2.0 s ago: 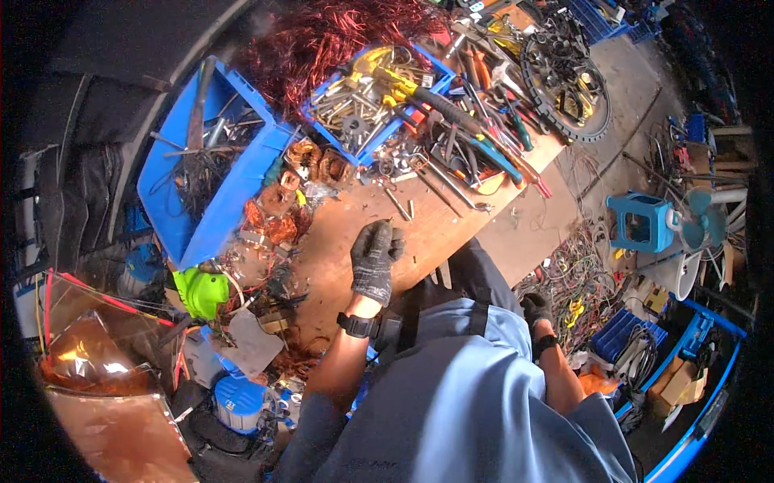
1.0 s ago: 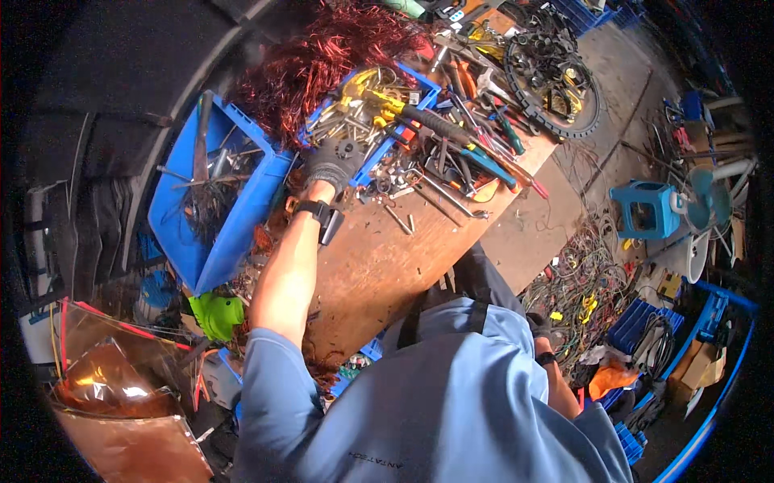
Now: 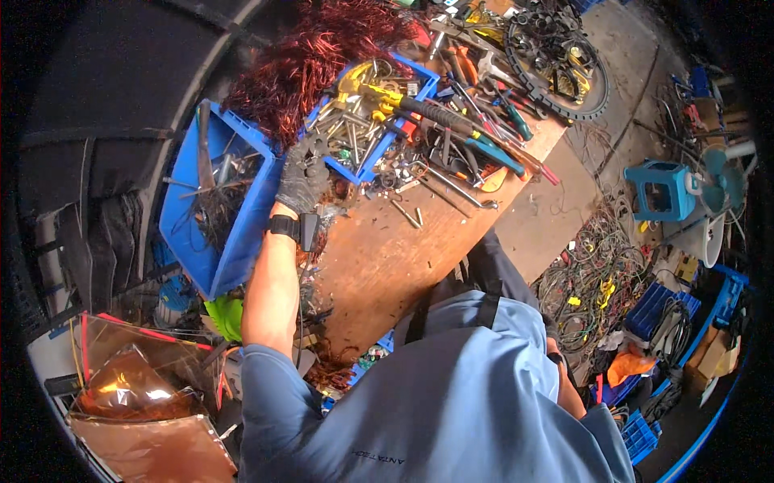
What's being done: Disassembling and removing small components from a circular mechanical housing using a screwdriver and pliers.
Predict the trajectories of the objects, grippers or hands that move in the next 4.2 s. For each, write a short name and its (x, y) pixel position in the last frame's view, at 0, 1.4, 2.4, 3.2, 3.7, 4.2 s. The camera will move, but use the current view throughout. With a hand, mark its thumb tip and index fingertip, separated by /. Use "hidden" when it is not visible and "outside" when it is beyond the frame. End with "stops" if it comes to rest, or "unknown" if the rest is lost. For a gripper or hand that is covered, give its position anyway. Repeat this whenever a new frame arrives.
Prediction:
small brass piece: hidden hidden hidden (339, 199) (351, 204) (362, 207)
left hand: (308, 139)/(317, 152) (311, 147)/(329, 155) (352, 167)/(340, 164) (316, 201)/(330, 187) (335, 214)/(341, 193) (355, 219)/(353, 208)

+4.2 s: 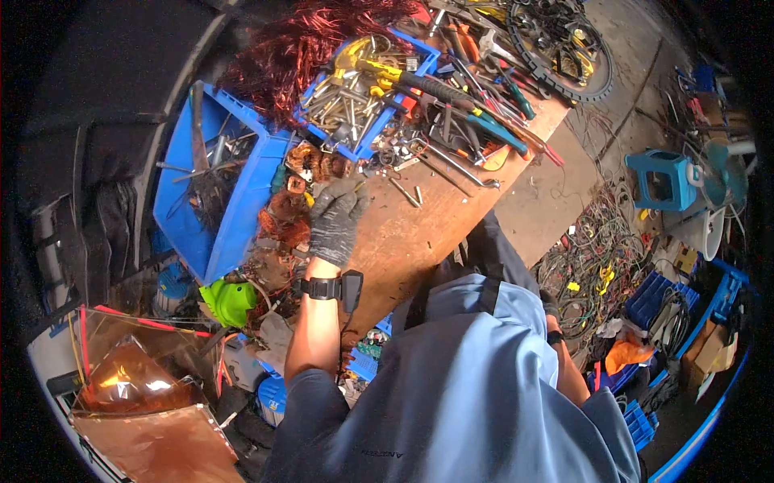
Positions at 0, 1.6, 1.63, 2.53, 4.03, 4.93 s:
blue-handled pliers: (486, 124) (486, 124) (486, 124) (460, 142) (477, 128) (477, 128)
small brass piece: (359, 185) (380, 239) (379, 238) (376, 240) (390, 233) (388, 234)
left hand: (352, 197)/(351, 186) (380, 241)/(375, 240) (380, 241)/(375, 241) (376, 243)/(373, 241) (391, 235)/(392, 238) (387, 237)/(388, 240)
right hand: (534, 304)/(533, 303) (518, 195)/(517, 191) (518, 192)/(518, 186) (488, 185)/(491, 179) (491, 215)/(489, 210) (478, 203)/(479, 191)

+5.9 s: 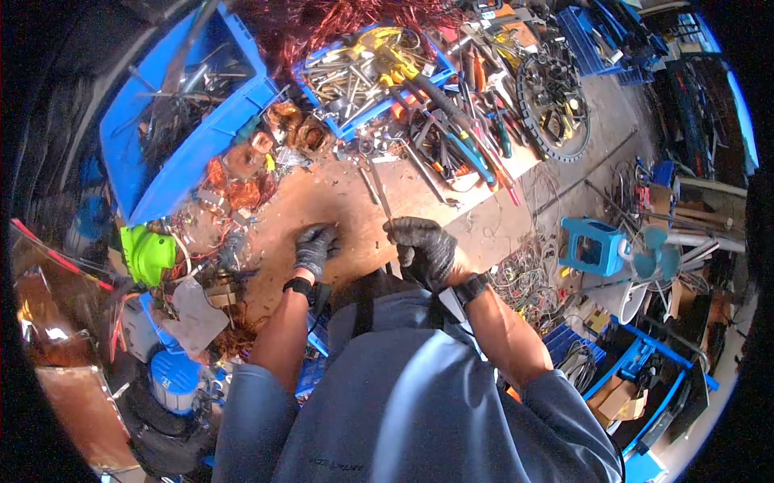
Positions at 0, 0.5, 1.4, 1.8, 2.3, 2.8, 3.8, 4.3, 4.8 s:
long flat metal file: (380, 191) (252, 95) (197, 44) stops
thin steel rod: (368, 185) (368, 185) (368, 185) (368, 185) (368, 185) (368, 185) (368, 185) (355, 193) (390, 188)
right hand: (403, 252)/(392, 237) (285, 156)/(275, 162) (300, 174)/(291, 167) (332, 180)/(316, 169) (299, 253)/(292, 241) (367, 227)/(369, 229) (381, 210)/(379, 199) (362, 208)/(361, 208) (378, 217)/(367, 225)

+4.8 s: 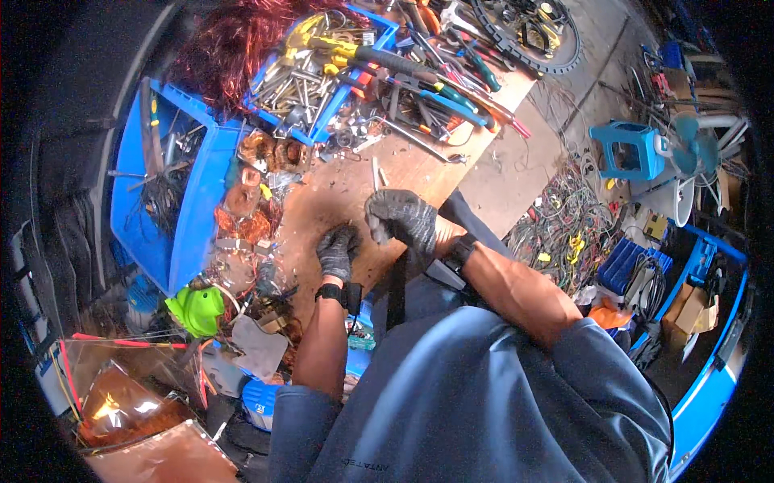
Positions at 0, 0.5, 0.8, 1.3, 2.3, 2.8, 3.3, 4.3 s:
thin steel rod: (375, 175) (361, 199) (361, 199) (361, 199) (355, 210) (341, 213) (353, 206) hidden
left hand: (345, 230)/(347, 231) (344, 228)/(345, 227) (349, 236)/(349, 235) (349, 242)/(346, 239) (336, 228)/(341, 235) (337, 212)/(342, 202) (346, 207)/(342, 194) (268, 95)/(260, 111)
right hand: (376, 207)/(370, 218) (407, 206)/(407, 202) (401, 232)/(401, 224) (357, 256)/(358, 254) (370, 219)/(377, 211) (374, 222)/(373, 213) (379, 217)/(376, 216) (400, 201)/(403, 202)

